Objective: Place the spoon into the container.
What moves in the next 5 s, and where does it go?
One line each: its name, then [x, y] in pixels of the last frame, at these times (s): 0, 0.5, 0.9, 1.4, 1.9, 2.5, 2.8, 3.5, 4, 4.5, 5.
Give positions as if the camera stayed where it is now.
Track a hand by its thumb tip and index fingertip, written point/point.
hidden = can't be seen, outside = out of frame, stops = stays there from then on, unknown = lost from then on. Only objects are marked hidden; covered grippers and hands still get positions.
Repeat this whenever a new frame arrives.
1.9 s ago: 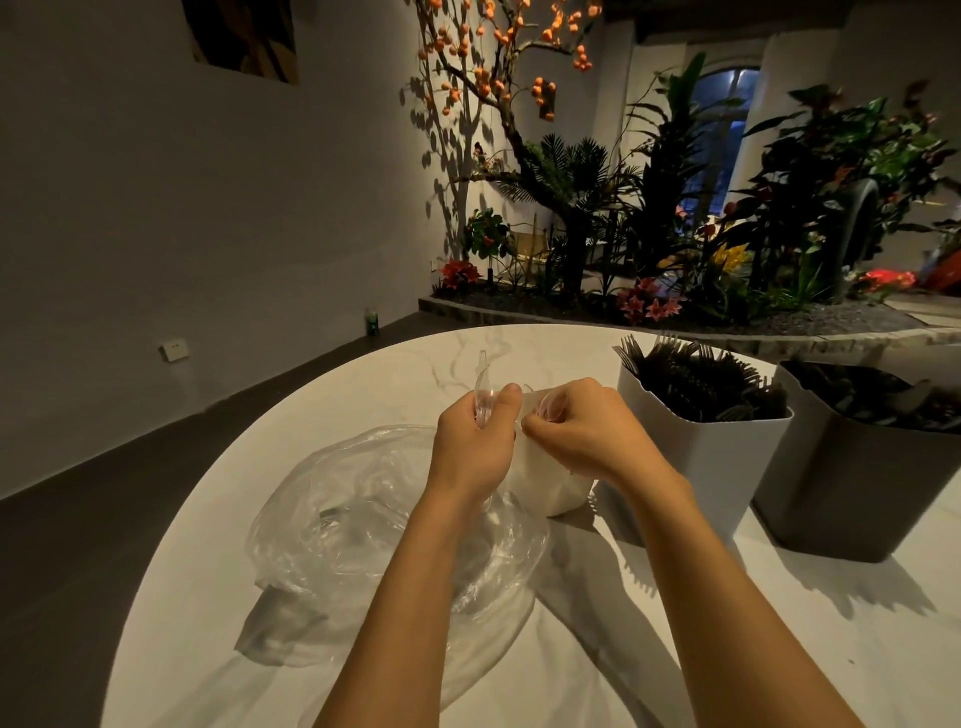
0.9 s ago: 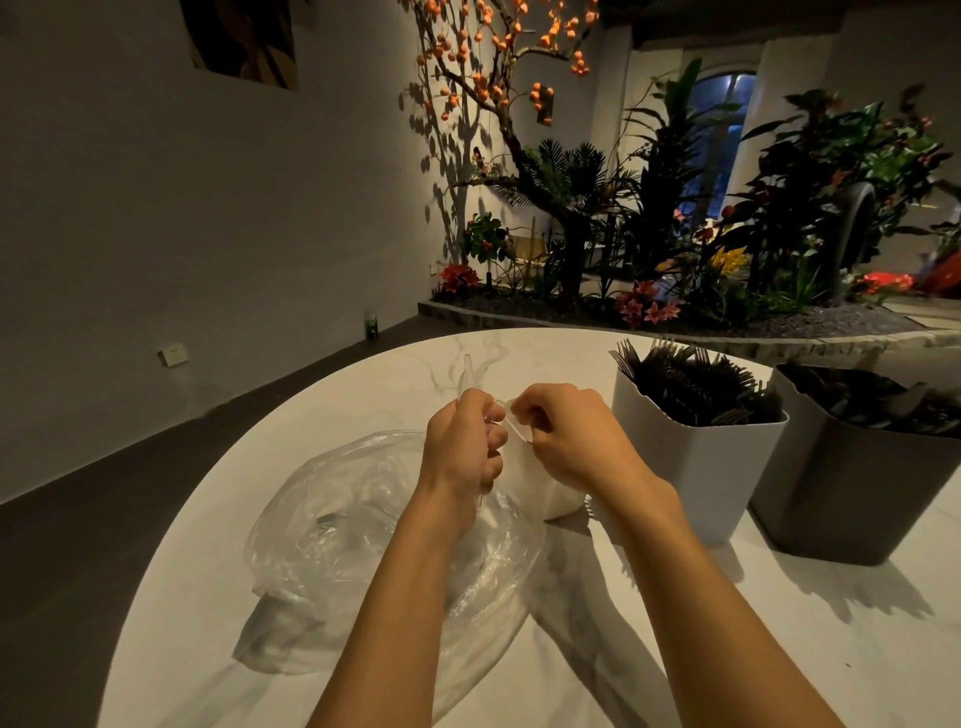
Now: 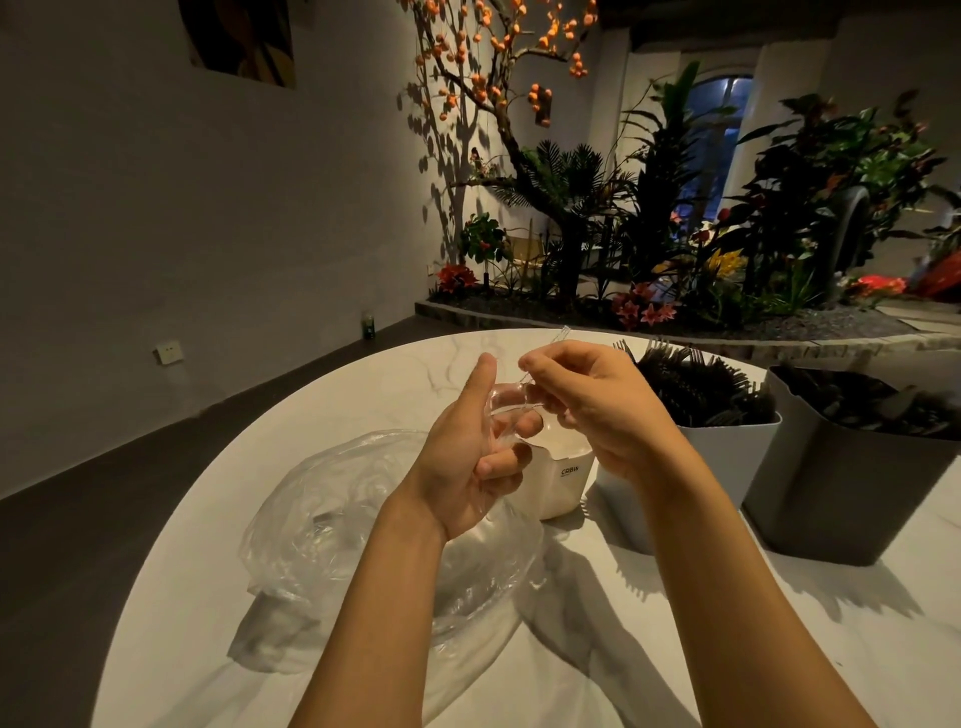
small bunch of clear plastic spoons: [506, 402] [479, 396] [486, 397] [518, 403] [469, 395] [466, 410] [460, 404] [459, 400] [521, 394] [516, 400] [540, 377]
left hand: [494, 358]/[541, 391] [516, 389]/[528, 406] [511, 400]/[528, 420] [532, 385]/[540, 436] [503, 394]/[515, 405] [500, 419]/[494, 426] [482, 404]/[500, 405] [437, 374]/[464, 370] [534, 395]/[538, 429] [516, 405]/[528, 401] [501, 388]/[512, 361]
right hand: [530, 357]/[520, 371] [554, 339]/[555, 326] [535, 378]/[515, 363] [525, 427]/[517, 416] [559, 354]/[543, 363] [539, 418]/[516, 412] [529, 384]/[512, 380] [523, 385]/[510, 388] [546, 384]/[508, 354] [524, 367]/[518, 367] [548, 348]/[551, 344]

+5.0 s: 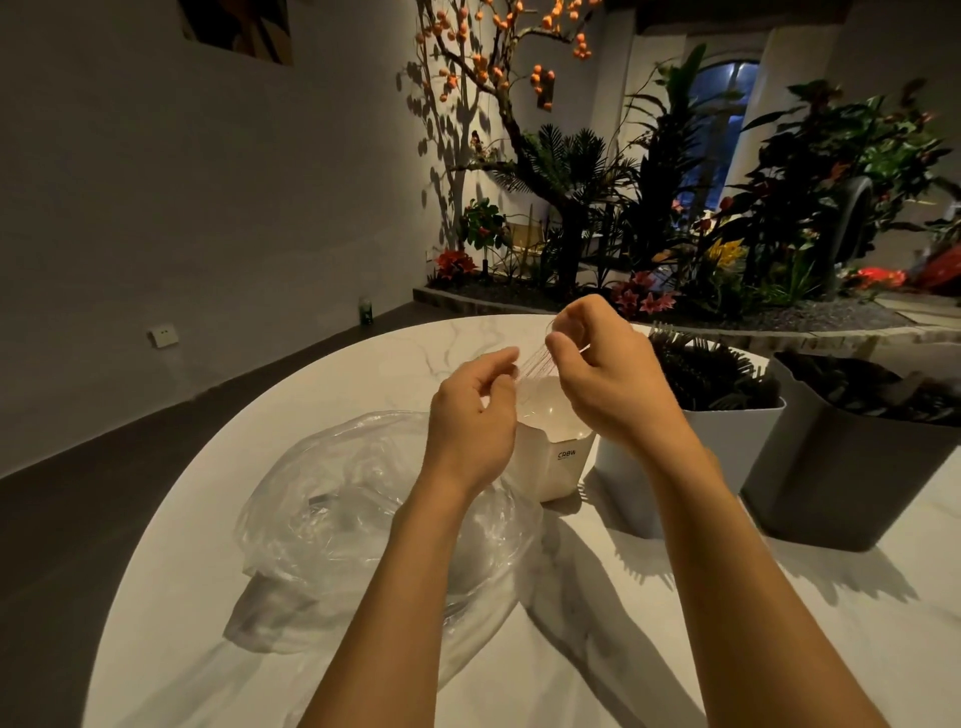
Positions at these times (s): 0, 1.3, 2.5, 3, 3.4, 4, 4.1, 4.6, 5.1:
clear plastic bag: [371, 533] [371, 533] [377, 550] [387, 553] [385, 551] [395, 545] stops
small bunch of clear plastic spoons: [542, 359] [529, 402] hidden hidden hidden hidden hidden hidden hidden
left hand: [502, 369]/[514, 342] [506, 400]/[527, 381] [364, 519]/[379, 459] [380, 544]/[399, 457] [379, 538]/[395, 452] [391, 497]/[404, 461] [388, 510]/[403, 460] [378, 504]/[400, 472] [391, 517]/[402, 473]
right hand: [551, 329]/[553, 325] [516, 376]/[522, 379] [388, 539]/[409, 512] [403, 531]/[420, 491] [414, 509]/[420, 510] [420, 505]/[443, 515] [415, 511]/[445, 515] [399, 530]/[435, 519] [426, 514]/[448, 516]

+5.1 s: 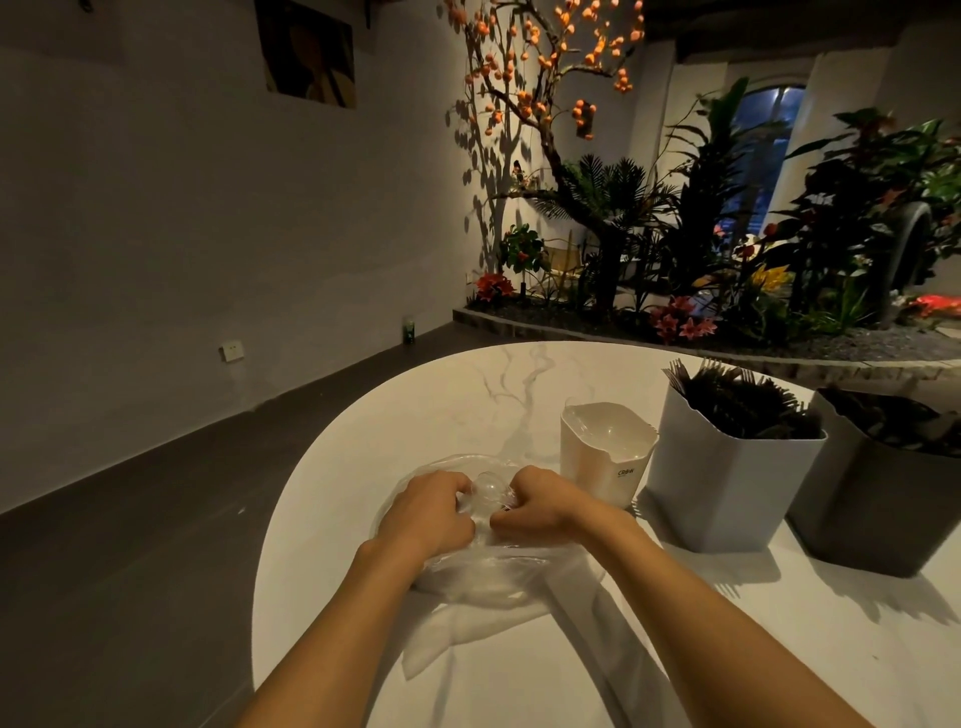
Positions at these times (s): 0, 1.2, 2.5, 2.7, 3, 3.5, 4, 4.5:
clear plastic bag: [475, 540] [480, 531] [463, 518] stops
bunch of clear plastic spoons: hidden [538, 453] [582, 432] [600, 435] [620, 425] [622, 423] [616, 415] [579, 402]
left hand: [468, 520]/[475, 483] [484, 501]/[464, 496] [583, 395]/[611, 408] [610, 405]/[642, 411] [628, 400]/[649, 409] [598, 378]/[629, 398] [578, 376]/[601, 381] [578, 373]/[599, 388]
right hand: [500, 520]/[520, 521] [529, 459]/[524, 480] [562, 425]/[549, 453] [577, 446]/[562, 459] [605, 448]/[586, 453] [642, 418]/[607, 442] [643, 407]/[633, 437] [651, 394]/[632, 434]

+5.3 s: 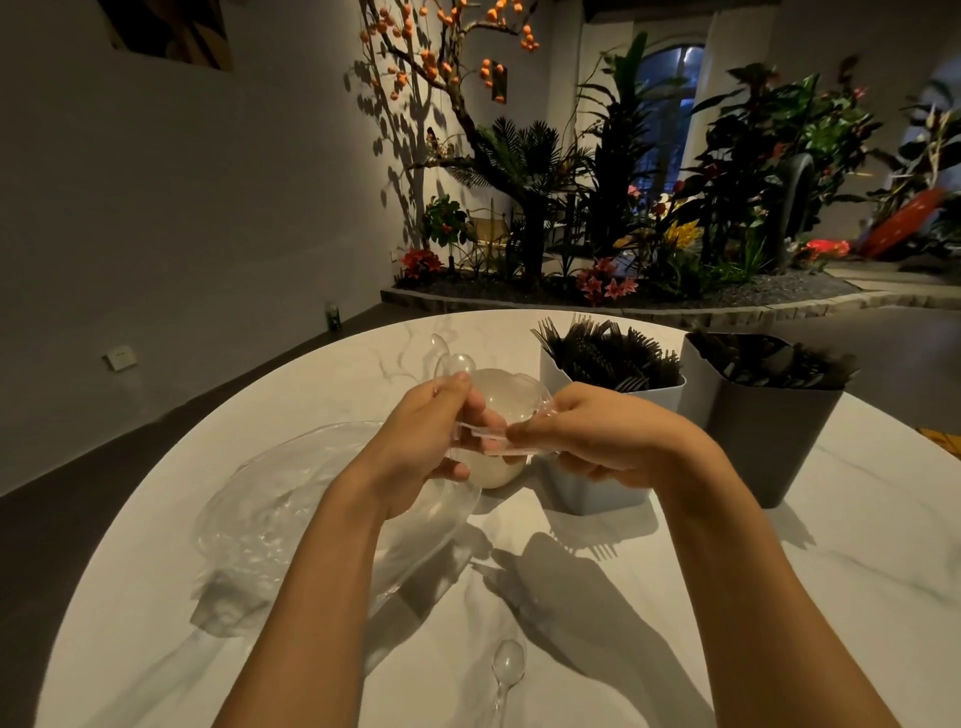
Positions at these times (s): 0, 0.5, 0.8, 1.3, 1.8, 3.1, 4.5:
bunch of clear plastic spoons: [473, 402] [530, 402] [525, 395] [472, 364] [483, 355] [481, 380] [500, 391]
clear plastic spoon: [505, 683] [505, 683] [505, 683] [505, 683] [505, 683] [513, 428] hidden
left hand: [465, 370]/[486, 410] [525, 403]/[541, 447] [530, 390]/[533, 438] [470, 350]/[517, 364] [497, 359]/[527, 394] [487, 372]/[503, 410] [527, 432]/[539, 411]
right hand: [505, 437]/[536, 470] [550, 403]/[540, 408] [530, 350]/[532, 393] [475, 342]/[467, 393] [468, 339]/[447, 401] [523, 413]/[513, 413] [447, 389]/[468, 360]

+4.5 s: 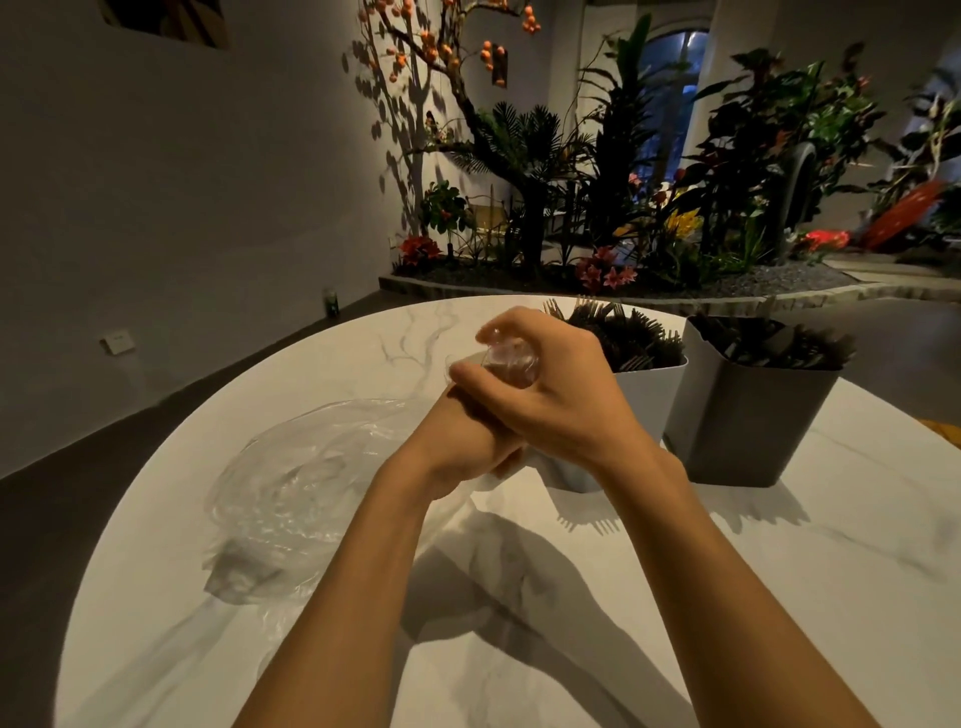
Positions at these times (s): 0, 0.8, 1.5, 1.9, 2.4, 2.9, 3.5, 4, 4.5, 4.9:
bunch of clear plastic spoons: [508, 368] [507, 381] [505, 350] [502, 353] [502, 370] [497, 368] [486, 361] [494, 368] [490, 363] [470, 348]
left hand: [533, 409]/[545, 388] [524, 436]/[527, 329] [501, 411]/[471, 355] [497, 411]/[470, 362] [494, 410]/[470, 354] [493, 410]/[464, 353] [490, 406]/[451, 345] [491, 404]/[457, 349] [496, 407]/[461, 354] [492, 376]/[440, 319]
right hand: [456, 365]/[476, 337] [491, 369]/[483, 375] [495, 298]/[501, 304] [493, 308]/[496, 309] [476, 333]/[492, 330] [473, 330]/[484, 333] [458, 321]/[467, 322] [466, 327]/[473, 324] [465, 327]/[474, 327] [452, 313]/[463, 311]

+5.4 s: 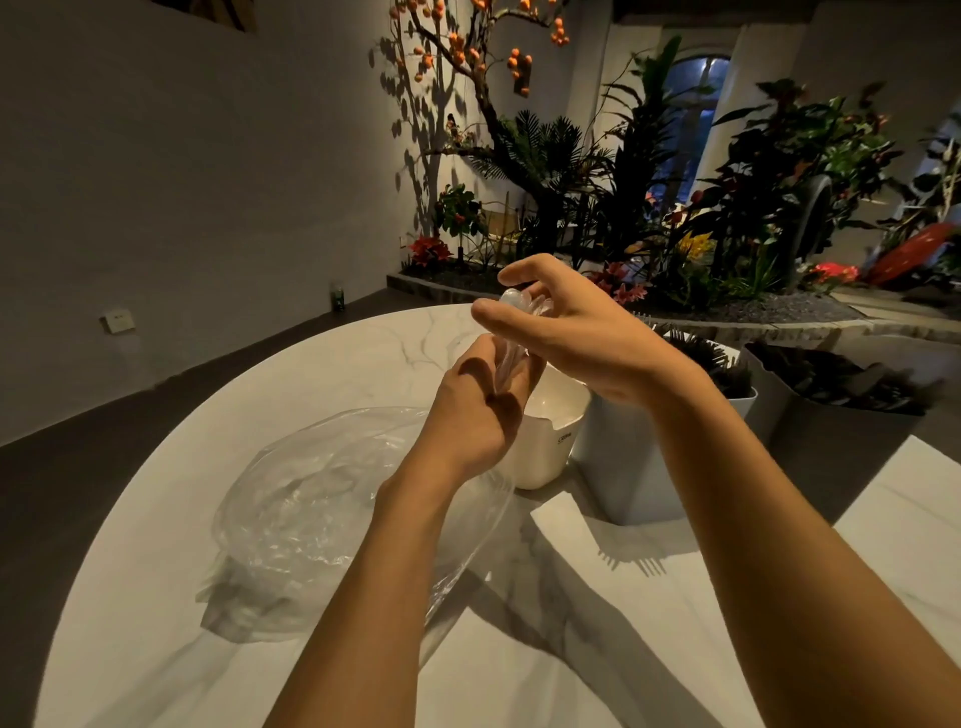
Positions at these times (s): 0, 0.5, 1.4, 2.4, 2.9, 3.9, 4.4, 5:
bunch of clear plastic spoons: [512, 338] [514, 332] [473, 347] [479, 343] [512, 344] [471, 349] [476, 349] [487, 327]
left hand: [538, 353]/[526, 317] [527, 337]/[544, 364] [491, 351]/[498, 374] [501, 357]/[508, 366] [513, 347]/[534, 373] [472, 355]/[493, 371] [483, 355]/[502, 365] [490, 338]/[514, 357]
right hand: [478, 310]/[493, 279] [535, 322]/[525, 347] [502, 376]/[509, 387] [496, 336]/[519, 284] [514, 334]/[515, 329] [523, 337]/[527, 333] [509, 382]/[504, 383] [502, 330]/[495, 304]

